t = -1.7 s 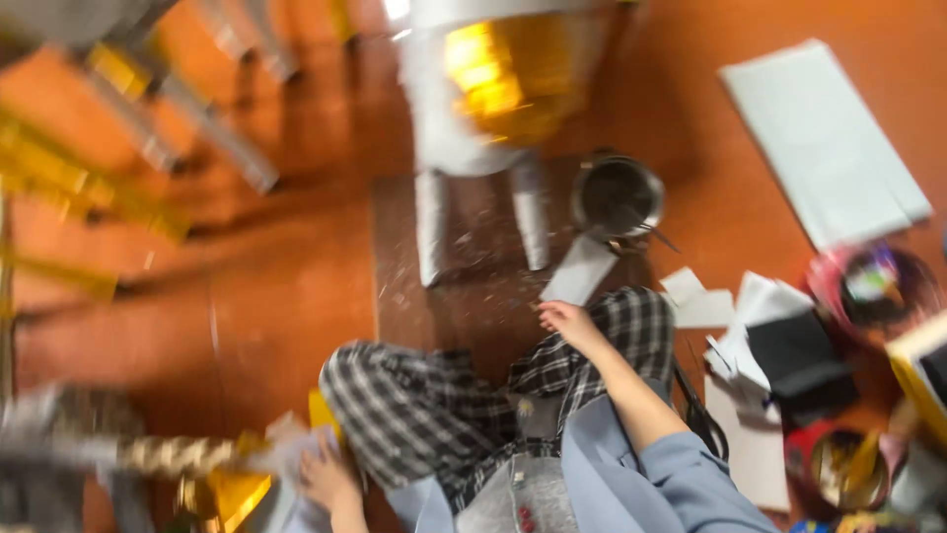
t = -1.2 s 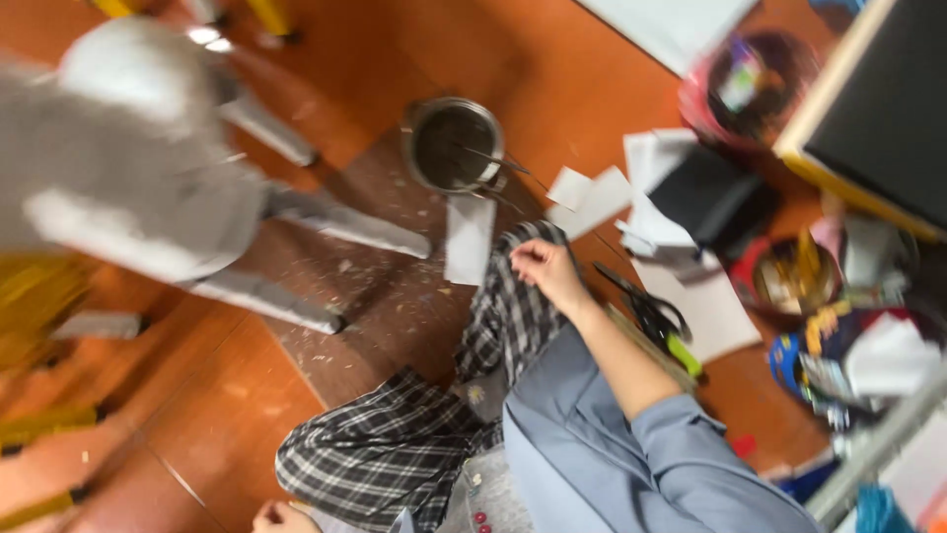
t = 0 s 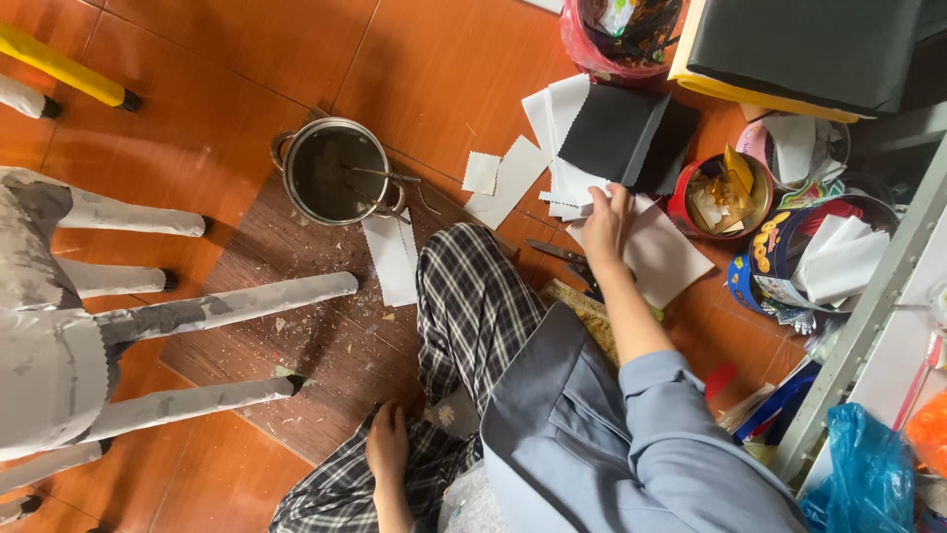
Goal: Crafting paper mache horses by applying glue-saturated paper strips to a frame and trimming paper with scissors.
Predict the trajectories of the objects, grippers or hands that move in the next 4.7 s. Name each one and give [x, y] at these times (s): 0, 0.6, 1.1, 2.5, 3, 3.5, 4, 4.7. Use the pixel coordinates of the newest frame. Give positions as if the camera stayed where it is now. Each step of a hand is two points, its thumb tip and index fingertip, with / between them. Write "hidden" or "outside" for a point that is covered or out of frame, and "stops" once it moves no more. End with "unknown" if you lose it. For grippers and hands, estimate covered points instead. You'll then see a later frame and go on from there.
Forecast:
black-handled pinking shears: [574, 264] [574, 264] [574, 264] [574, 264] [574, 264] [574, 264] [573, 234] [422, 393]
white paper strip with zigzag edge: [580, 190] [586, 183] [593, 120] [392, 409] [351, 380] [305, 418] [340, 408] [340, 385]
left hand: [397, 406]/[392, 399] [396, 405]/[390, 397] [395, 402]/[390, 394] [372, 384]/[348, 328] [331, 383]/[288, 345] [266, 415]/[279, 381] [306, 395]/[315, 366] [329, 388]/[301, 362]
right hand: [593, 206]/[586, 194] [602, 176]/[599, 166] [635, 128]/[631, 119] [383, 362]/[382, 348] [383, 372]/[367, 362] [584, 256]/[577, 245] [591, 261]/[578, 216] [461, 434]/[417, 388]

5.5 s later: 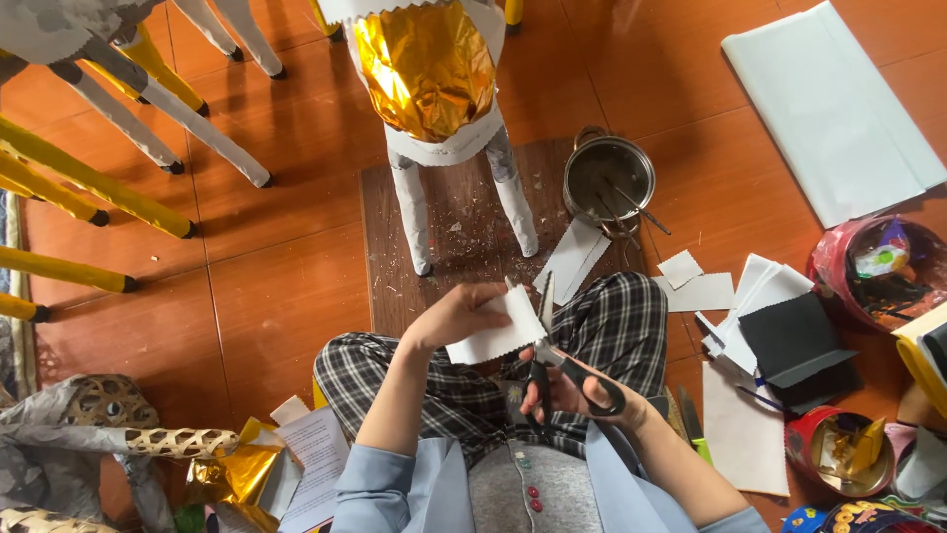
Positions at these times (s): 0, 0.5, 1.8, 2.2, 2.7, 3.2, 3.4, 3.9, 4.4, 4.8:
black-handled pinking shears: [556, 360] [569, 332] [528, 381] [544, 355] [541, 347] [600, 360] [713, 350] [718, 388] stops
white paper strip with zigzag edge: [497, 329] [495, 318] [482, 313] [476, 321] [492, 300] [498, 303] [469, 326] [495, 327] [507, 316] [509, 326]
left hand: [505, 319]/[515, 289] [500, 310]/[503, 276] [478, 259]/[491, 269] [481, 268]/[493, 280] [501, 294]/[498, 311] [499, 296]/[507, 293] [480, 286]/[487, 268] [507, 298]/[507, 255] [495, 330]/[498, 309] [488, 330]/[488, 318]
right hand: [588, 388]/[521, 359] [566, 360]/[545, 315] [506, 406]/[495, 351] [545, 398]/[523, 338] [551, 383]/[520, 347] [587, 354]/[585, 322] [684, 364]/[712, 346] [591, 311]/[589, 307] [535, 263]/[518, 273] [550, 262]/[546, 252]

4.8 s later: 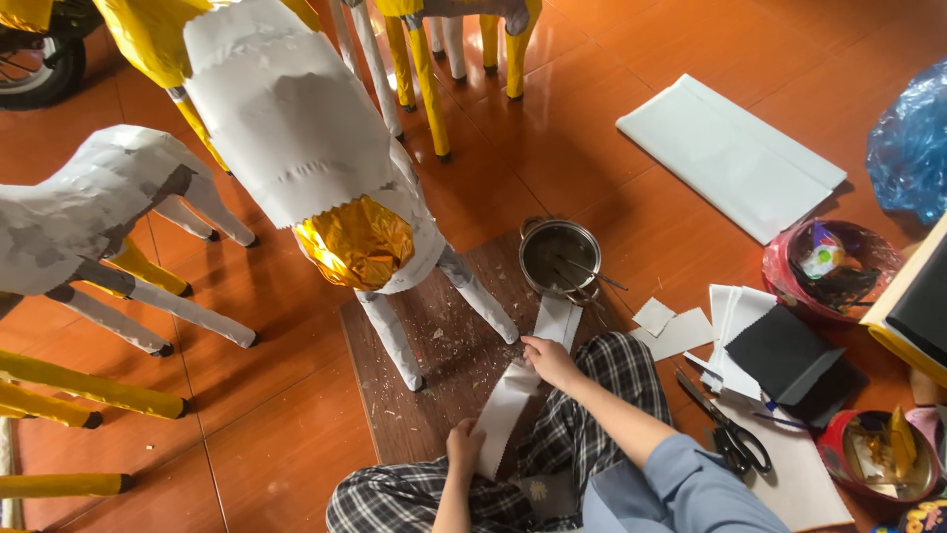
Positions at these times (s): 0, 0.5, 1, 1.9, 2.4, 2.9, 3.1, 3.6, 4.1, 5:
white paper strip with zigzag edge: [503, 417] [515, 420] [517, 409] [475, 400] [479, 389] [474, 384] [473, 384] [471, 383] stops
thin dark glue brush: [574, 281] [570, 281] [553, 302] [551, 328] [458, 369] [482, 432] [483, 452] [490, 391] [474, 362] [475, 361]
left hand: [484, 428]/[481, 414] [489, 427]/[483, 426] [490, 416]/[483, 416] [458, 411]/[460, 412] [476, 412]/[475, 410] [477, 418]/[489, 414] [473, 416]/[487, 409] [471, 414]/[485, 408] stops
right hand: [526, 345]/[520, 336] [579, 296]/[580, 286] [558, 326]/[561, 310] [567, 334]/[557, 339] [505, 388]/[490, 372] [539, 459]/[522, 441] [543, 484]/[522, 458] [544, 435]/[530, 409] [485, 361]/[491, 362] [504, 380]/[486, 360]

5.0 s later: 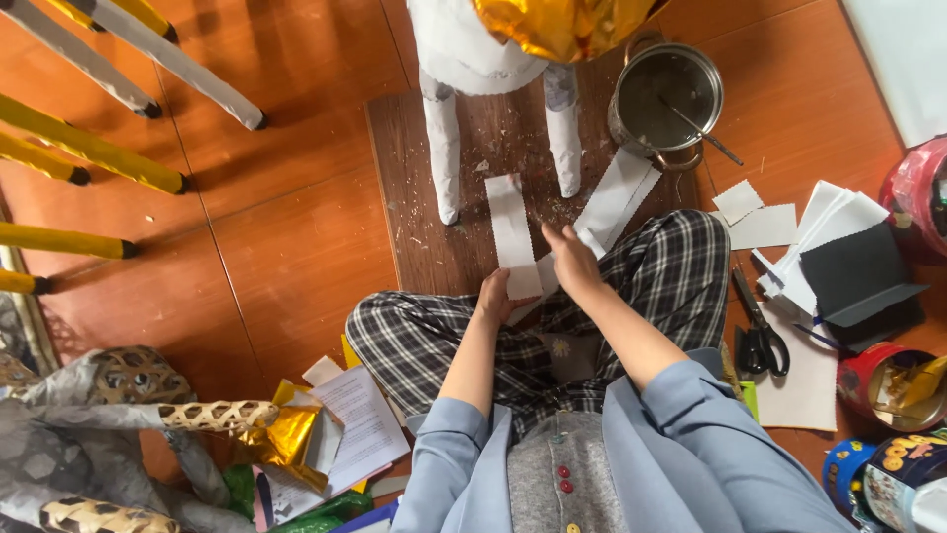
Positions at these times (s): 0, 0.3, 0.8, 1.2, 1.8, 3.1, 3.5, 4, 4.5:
white paper strip with zigzag edge: [512, 235] [510, 231] [500, 240] [505, 287] outside outside outside outside outside
thin dark glue brush: [543, 227] [596, 240] hidden hidden hidden hidden hidden hidden [814, 258]
left hand: [507, 267]/[521, 264] [507, 261]/[519, 256] [491, 256]/[501, 250] [502, 272]/[539, 255] [271, 85]/[329, 51] outside outside outside outside
right hand: [562, 250]/[546, 224] [610, 273]/[605, 250] [604, 223]/[591, 213] [525, 278]/[524, 271] outside outside outside outside outside

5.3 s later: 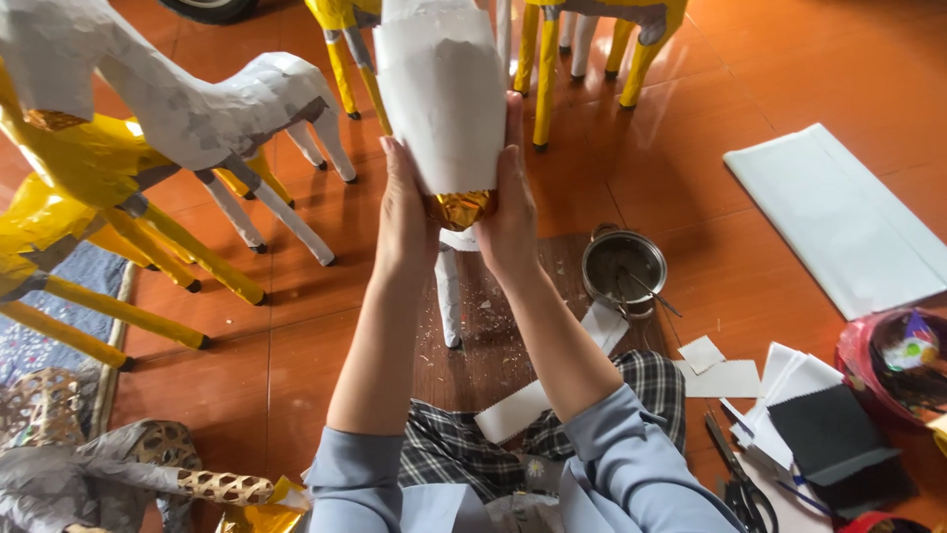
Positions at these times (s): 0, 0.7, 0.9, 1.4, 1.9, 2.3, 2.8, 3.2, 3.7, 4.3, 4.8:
white paper mache horse with gold foil muzzle: [451, 155] [451, 155] [451, 155] [451, 155] [451, 155] [451, 155] [451, 155] [453, 157] [457, 164] [447, 178] [435, 175]
white paper strip with zigzag edge: [453, 166] [448, 163] [448, 163] [448, 163] [448, 163] [448, 163] [448, 163] [448, 163] [448, 163] [448, 163] [397, 152]
left hand: [385, 146]/[434, 125] [367, 155]/[426, 124] [364, 153]/[394, 115] [367, 153]/[392, 106] [377, 149]/[412, 108] [372, 151]/[410, 111] [390, 212]/[420, 197] [466, 220]/[483, 194] [470, 207]/[477, 187] [510, 297]/[507, 279] [496, 233]/[467, 226]
right hand: [515, 150]/[512, 99] [519, 177]/[530, 126] [538, 144]/[542, 88] [514, 115]/[506, 69] [513, 99]/[506, 58] [525, 152]/[525, 103] [556, 239]/[548, 215] [613, 342]/[600, 336] [611, 339]/[598, 332] [612, 340]/[598, 327] [629, 335]/[608, 326]

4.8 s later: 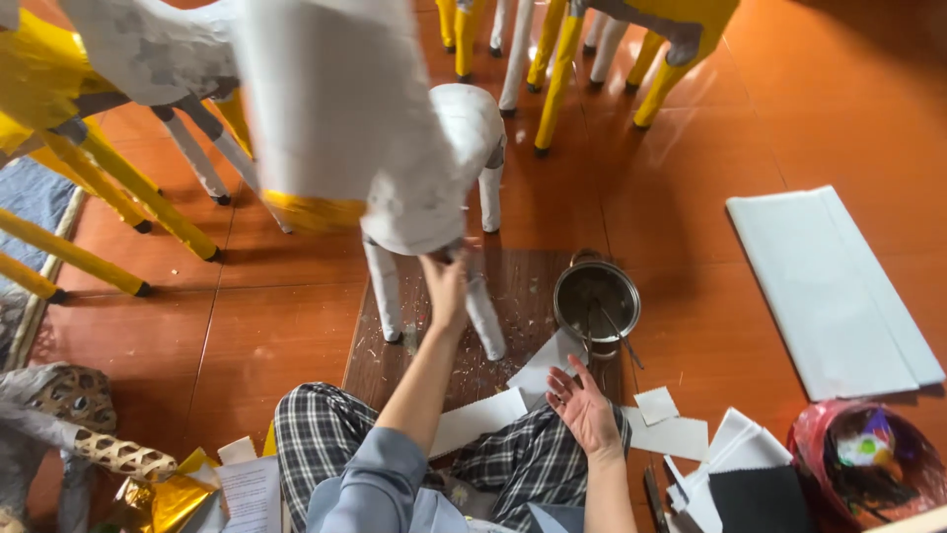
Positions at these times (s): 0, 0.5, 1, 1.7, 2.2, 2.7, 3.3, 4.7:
white paper mache horse with gold foil muzzle: [414, 163] [370, 168] [438, 232] [439, 224] [423, 220] [405, 215] [419, 202] [419, 202]
white paper strip with zigzag edge: [314, 163] [69, 146] hidden hidden hidden hidden hidden hidden
second white paper strip with zigzag edge: [478, 419] [478, 419] [478, 419] [478, 419] [478, 419] [478, 419] [469, 392] [463, 399]
left hand: [465, 241]/[440, 225] [358, 260]/[365, 249] [360, 301]/[389, 271] [386, 318]/[382, 294] [383, 317]/[381, 290] [380, 316]/[377, 284] [393, 358]/[384, 347] [420, 390]/[430, 380]
right hand: [586, 372]/[568, 356] [605, 371]/[618, 343] [540, 349]/[558, 326] [515, 318]/[520, 315] [512, 319]/[523, 312] [515, 306]/[531, 300] [539, 352]/[543, 358] outside/[678, 505]

